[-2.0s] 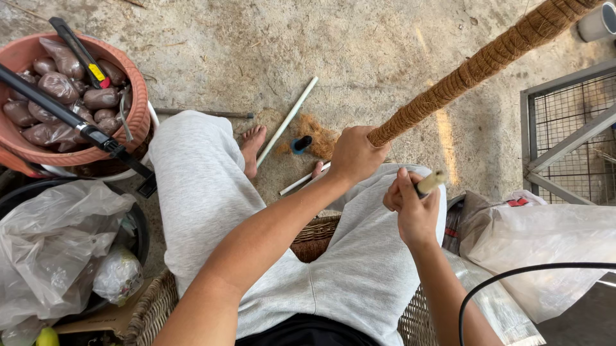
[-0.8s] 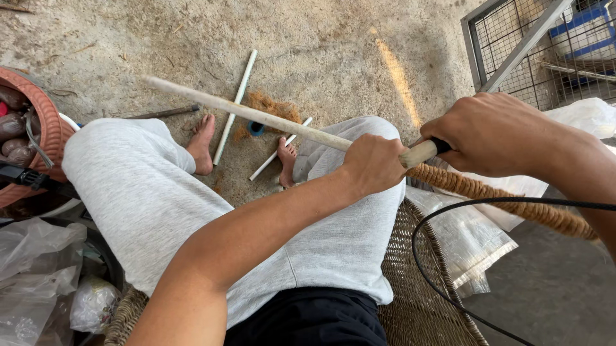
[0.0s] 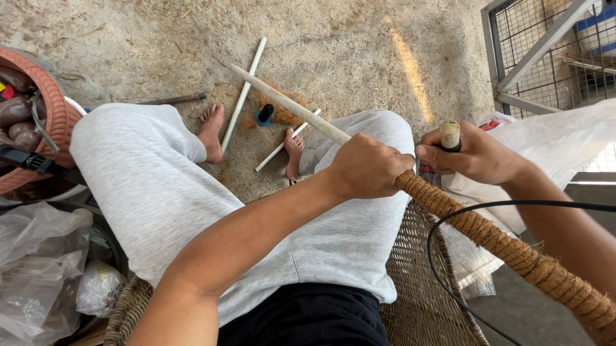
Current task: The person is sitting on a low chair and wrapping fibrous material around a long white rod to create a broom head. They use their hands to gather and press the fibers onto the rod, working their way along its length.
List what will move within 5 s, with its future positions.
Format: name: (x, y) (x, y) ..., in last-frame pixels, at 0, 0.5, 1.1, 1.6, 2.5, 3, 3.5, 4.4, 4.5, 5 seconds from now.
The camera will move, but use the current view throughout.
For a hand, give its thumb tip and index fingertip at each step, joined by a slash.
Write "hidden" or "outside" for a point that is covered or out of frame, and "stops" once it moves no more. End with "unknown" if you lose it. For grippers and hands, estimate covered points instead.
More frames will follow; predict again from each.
white rod wrapped in brown fiber: (404, 180) (386, 115) (382, 72) (416, 119) (407, 187) (407, 142) (388, 84) (431, 168) (432, 179) (422, 217)
short pipe spool with black thread: (450, 143) (426, 132) (396, 169) (416, 149) (452, 137) (443, 122) (446, 155) (434, 147) (444, 146) (457, 161)
left hand: (424, 183)/(389, 172) (392, 116)/(380, 130) (381, 85)/(370, 104) (436, 132)/(396, 135) (404, 178)/(400, 177) (417, 138)/(396, 148) (391, 100)/(378, 112) (428, 162)/(422, 162) (425, 174)/(415, 176) (418, 217)/(405, 205)
right hand: (419, 156)/(438, 172) (409, 121)/(405, 142) (372, 142)/(388, 164) (426, 145)/(434, 139) (424, 155)/(437, 160) (419, 126)/(419, 145) (419, 139)/(423, 166) (442, 158)/(447, 154) (448, 158)/(461, 156) (433, 183)/(437, 182)

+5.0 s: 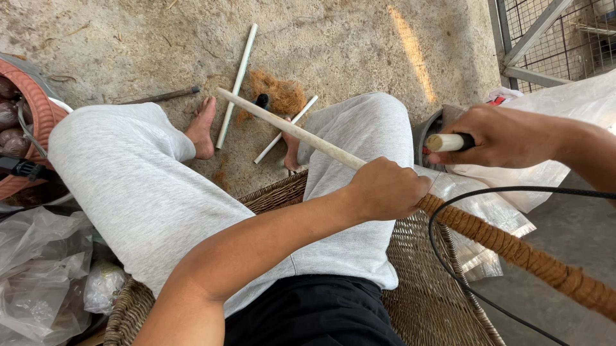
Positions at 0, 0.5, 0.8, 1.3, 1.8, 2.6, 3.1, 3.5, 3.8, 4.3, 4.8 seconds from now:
white rod wrapped in brown fiber: (425, 202) (402, 145) (361, 71) (305, 40) (309, 42) (327, 67) (332, 66) (344, 61) (340, 67) (342, 68) (337, 80)
short pipe spool with black thread: (460, 142) (445, 119) (385, 93) (350, 88) (322, 104) (344, 98) (329, 92) (336, 92) (333, 92) (330, 101) (301, 149)
left hand: (421, 202)/(408, 190) (410, 155)/(399, 158) (364, 112)/(370, 109) (283, 58)/(303, 87) (290, 64)/(295, 49) (305, 81)/(299, 58) (305, 81)/(313, 64) (325, 90)/(327, 78) (337, 102)/(326, 90) (337, 113)/(322, 94) (310, 149)/(303, 139)
right hand: (435, 167)/(440, 165) (413, 131)/(414, 146) (369, 90)/(365, 101) (329, 78)/(334, 98) (304, 94)/(316, 105) (329, 91)/(340, 106) (323, 91)/(335, 88) (333, 80)/(345, 84) (331, 80)/(356, 74) (329, 81)/(345, 90) (328, 77)/(346, 88)

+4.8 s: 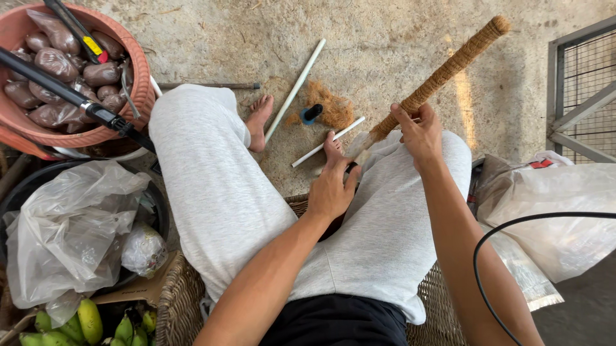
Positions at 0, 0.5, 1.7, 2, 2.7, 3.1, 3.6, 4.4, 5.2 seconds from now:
white rod wrapped in brown fiber: (402, 111) (404, 112) (419, 107) (417, 107) (417, 97) (428, 92) stops
short pipe spool with black thread: (350, 166) (307, 178) (249, 171) (245, 171) (309, 201) (332, 199) (329, 188) (366, 193) (383, 156)
left hand: (360, 168)/(353, 157) (324, 165)/(322, 190) (265, 153)/(270, 169) (263, 154)/(269, 172) (334, 183)/(314, 204) (346, 198)/(334, 194) (344, 201)/(319, 178) (383, 156)/(360, 156) (372, 157)/(361, 161)
right hand: (391, 105)/(404, 118) (395, 102)/(405, 112) (405, 99)/(414, 104) (402, 98)/(410, 104) (382, 98)/(393, 105) (379, 125)/(381, 124) (325, 200)/(331, 186) (380, 200)/(380, 197) (395, 158)/(384, 160)

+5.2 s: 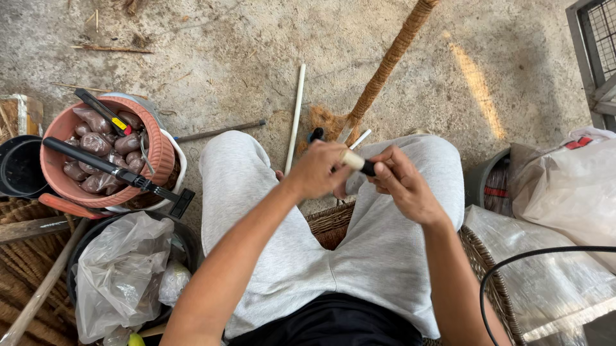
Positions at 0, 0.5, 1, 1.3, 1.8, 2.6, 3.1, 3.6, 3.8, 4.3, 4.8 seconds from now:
white rod wrapped in brown fiber: (366, 100) (366, 100) (366, 100) (366, 100) (366, 100) (364, 134) (386, 102) (417, 46) (433, 31) (448, 8) (424, 24)
short pipe spool with black thread: (365, 166) (371, 146) (362, 147) (346, 179) (346, 193) (376, 154) (412, 107) (430, 81) (436, 85) (442, 82) (436, 95)
left hand: (359, 169)/(351, 174) (351, 173)/(347, 177) (345, 173)/(340, 169) (338, 177)/(341, 173) (329, 183)/(329, 178) (342, 183)/(351, 170) (295, 156)/(298, 152) (309, 130)/(311, 132) (312, 131)/(313, 132) (309, 152)/(308, 154) (321, 139)/(318, 120)
right hand: (375, 167)/(368, 170) (380, 151)/(373, 150) (361, 163)/(368, 161) (339, 188)/(336, 181) (343, 197)/(350, 193) (348, 150)/(356, 147) (381, 105)/(391, 111) (403, 81)/(413, 89) (409, 83)/(421, 95) (418, 72)/(422, 89) (413, 86)/(416, 102)

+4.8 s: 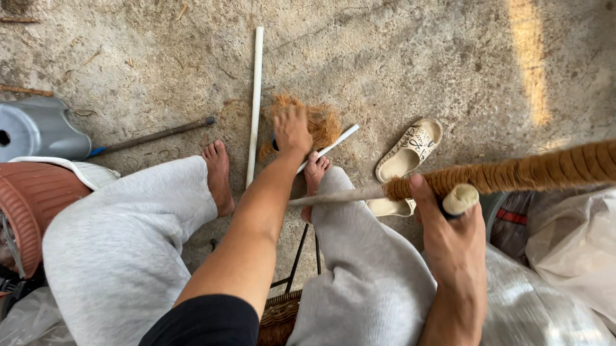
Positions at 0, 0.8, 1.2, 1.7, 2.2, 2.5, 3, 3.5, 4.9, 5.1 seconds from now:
white rod wrapped in brown fiber: (433, 183) (413, 171) (399, 167) (414, 166) (426, 172) (441, 173) (473, 170) (492, 174) outside outside
short pipe spool with black thread: (456, 203) (457, 209) (469, 210) (469, 215) (457, 192) (490, 198) (506, 225) (493, 221) (353, 311) (374, 298)
small tuft of brown fiber: (266, 150) (266, 150) (265, 146) (258, 134) (422, 141) (437, 157) (454, 162) (450, 166) hidden hidden
larger tuft of brown fiber: hidden hidden (300, 102) (300, 102) (300, 102) (300, 102) (303, 108) (289, 108) (297, 340) (304, 289)
left hand: (303, 134)/(298, 106) (280, 98)/(283, 88) (266, 162)/(259, 144) (258, 139)/(255, 137) (417, 143)/(421, 138) (420, 161)/(430, 138) (310, 122)/(307, 108) (282, 108)/(281, 111) outside outside/(208, 321)
right hand: (416, 179)/(420, 197) (412, 184)/(416, 199) (421, 181)/(431, 186) (421, 185)/(425, 191) (411, 178)/(415, 167) (438, 175)/(449, 170) (449, 195)/(459, 195) (438, 195)/(448, 192) (312, 312)/(311, 299) (328, 295)/(328, 279)

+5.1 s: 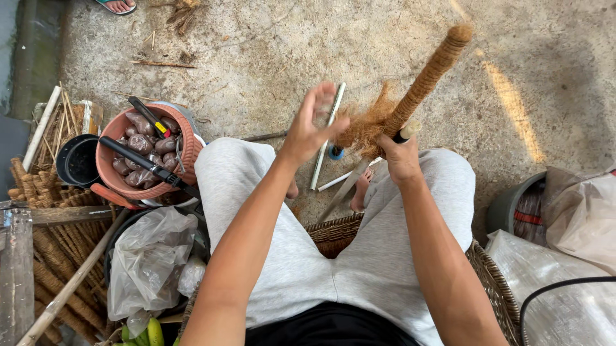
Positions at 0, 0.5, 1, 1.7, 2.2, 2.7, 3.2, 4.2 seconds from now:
white rod wrapped in brown fiber: (396, 120) (393, 111) (377, 121) (376, 127) (379, 126) (381, 125) (384, 123) (385, 121)
short pipe spool with black thread: (404, 134) (399, 123) (386, 133) (388, 135) (391, 134) (396, 129) stops
larger tuft of brown fiber: (364, 130) (302, 118) (334, 118) (341, 120) (345, 130) (345, 132) (347, 127) (336, 122)
left hand: (346, 124)/(333, 85) (304, 113)/(308, 112) (331, 116)/(335, 118) (342, 139)/(334, 113) (344, 148)/(340, 132) (349, 150)/(343, 137) (346, 134)/(340, 123) (335, 124)/(339, 122)
right hand: (377, 137)/(377, 126) (375, 122)/(385, 119) (359, 143)/(355, 125) (361, 142)/(360, 136) (365, 142)/(363, 134) (369, 140)/(368, 130) (371, 139)/(370, 128) (371, 134)/(374, 127)

